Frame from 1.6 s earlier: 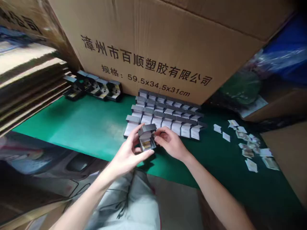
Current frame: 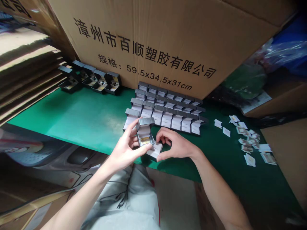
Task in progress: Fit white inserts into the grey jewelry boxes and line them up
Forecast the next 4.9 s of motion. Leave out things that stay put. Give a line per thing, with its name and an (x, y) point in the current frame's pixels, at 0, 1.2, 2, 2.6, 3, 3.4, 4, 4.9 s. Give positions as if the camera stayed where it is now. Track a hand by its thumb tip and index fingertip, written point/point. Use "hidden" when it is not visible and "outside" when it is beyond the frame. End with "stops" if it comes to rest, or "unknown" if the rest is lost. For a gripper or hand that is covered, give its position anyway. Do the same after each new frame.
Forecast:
grey hinged jewelry box: (145, 132) (151, 134) (152, 134) (152, 134) (152, 136) (152, 134) (151, 131) (148, 129)
white jewelry box insert: (155, 151) (153, 140) (154, 141) (154, 141) (154, 142) (154, 141) (153, 137) (152, 136)
left hand: (151, 143)/(141, 118) (156, 150)/(145, 117) (156, 149)/(146, 118) (155, 152)/(146, 118) (155, 153)/(148, 119) (154, 150)/(148, 118) (149, 140)/(145, 119) (147, 138)/(143, 118)
right hand: (156, 162)/(159, 144) (158, 143)/(151, 139) (159, 145)/(152, 140) (156, 148)/(152, 138) (156, 148)/(154, 139) (156, 146)/(153, 141) (158, 141)/(151, 135) (154, 138)/(152, 133)

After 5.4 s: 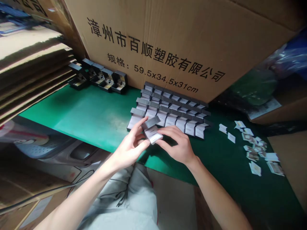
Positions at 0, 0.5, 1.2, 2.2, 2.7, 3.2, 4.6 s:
grey hinged jewelry box: (152, 130) (153, 131) (155, 136) (155, 136) (155, 137) (155, 137) (149, 147)
white jewelry box insert: (156, 137) (156, 139) (156, 143) (155, 142) (154, 143) (154, 144) (156, 142)
left hand: (150, 139)/(147, 117) (151, 140)/(149, 119) (152, 145)/(154, 122) (153, 151)/(151, 119) (153, 149)/(152, 120) (152, 150)/(154, 122) (156, 148)/(153, 137)
right hand: (157, 140)/(156, 135) (157, 142)/(155, 133) (156, 148)/(156, 136) (155, 146)/(152, 136) (153, 150)/(152, 136) (152, 154)/(152, 138) (158, 140)/(155, 138)

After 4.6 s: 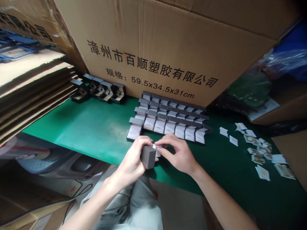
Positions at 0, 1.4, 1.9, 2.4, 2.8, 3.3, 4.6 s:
grey hinged jewelry box: (149, 156) (148, 156) (147, 151) (153, 151) (156, 148) stops
white jewelry box insert: (156, 150) (155, 150) (154, 150) (161, 154) (162, 155) (160, 153) (156, 154)
left hand: (156, 157)/(152, 146) (155, 155)/(153, 146) (155, 156)/(150, 142) (159, 162)/(152, 142) (158, 157)/(157, 134) (154, 150)/(155, 133) (152, 145)/(153, 133)
right hand: (158, 148)/(155, 146) (158, 146)/(157, 147) (158, 146)/(156, 146) (158, 149)/(160, 150) (160, 148)/(164, 149) (160, 144)/(161, 142) (158, 148)/(154, 149)

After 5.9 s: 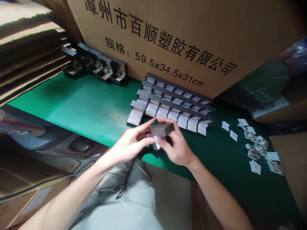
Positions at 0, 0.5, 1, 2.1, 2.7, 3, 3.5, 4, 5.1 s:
grey hinged jewelry box: (160, 135) (159, 135) (158, 129) (160, 131) (159, 130) (158, 129) (155, 128) stops
white jewelry box insert: (157, 142) (156, 144) (157, 138) hidden hidden hidden (157, 135) (158, 136) (156, 138)
left hand: (156, 139)/(155, 118) (155, 140)/(159, 122) (155, 139)/(154, 116) (156, 139)/(152, 118) (156, 140)/(154, 120) (155, 139)/(152, 118) (151, 134)/(149, 116) (150, 135)/(148, 114) (149, 132)/(151, 116)
right hand: (159, 139)/(155, 136) (159, 138)/(153, 138) (161, 134)/(162, 131) (158, 138)/(155, 133) (157, 138)/(159, 137) (156, 140)/(160, 132) (163, 138)/(161, 134) (164, 135)/(162, 133) (159, 140)/(160, 136)

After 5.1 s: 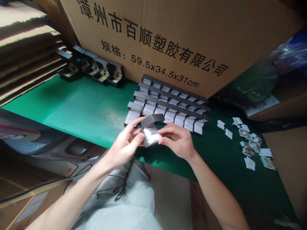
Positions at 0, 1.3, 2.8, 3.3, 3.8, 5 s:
grey hinged jewelry box: (152, 130) (156, 135) (154, 134) (154, 135) (157, 138) (153, 138)
white jewelry box insert: (153, 139) (155, 144) (152, 140) (153, 142) (155, 146) (151, 147)
left hand: (146, 133)/(148, 117) (149, 140)/(152, 115) (153, 143)/(150, 117) (151, 138)/(156, 130) (153, 138)/(157, 136) (154, 138)/(154, 138)
right hand: (157, 140)/(157, 136) (157, 143)/(157, 148) (151, 150)/(153, 149) (155, 140)/(155, 140) (159, 137)/(158, 137) (153, 143)/(149, 131)

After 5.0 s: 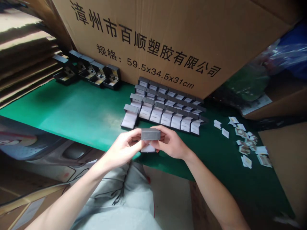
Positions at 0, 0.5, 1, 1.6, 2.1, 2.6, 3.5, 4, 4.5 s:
grey hinged jewelry box: (150, 140) (151, 136) (149, 135) (150, 128) (147, 129) (144, 123) (143, 120) stops
white jewelry box insert: (148, 148) (150, 142) (149, 140) (149, 134) (146, 134) (144, 128) (142, 125) stops
left hand: (150, 140)/(151, 139) (151, 141)/(152, 132) (150, 139)/(147, 122) (144, 140)/(146, 140) (141, 139)/(145, 139) (141, 135)/(142, 136) (139, 134)/(139, 135) unknown
right hand: (149, 144)/(146, 133) (153, 137)/(150, 128) (153, 137)/(154, 127) (153, 130)/(160, 128) (148, 133)/(157, 130) (150, 134)/(151, 132) (149, 136)/(145, 138) (150, 135)/(147, 139) (150, 135)/(148, 139)

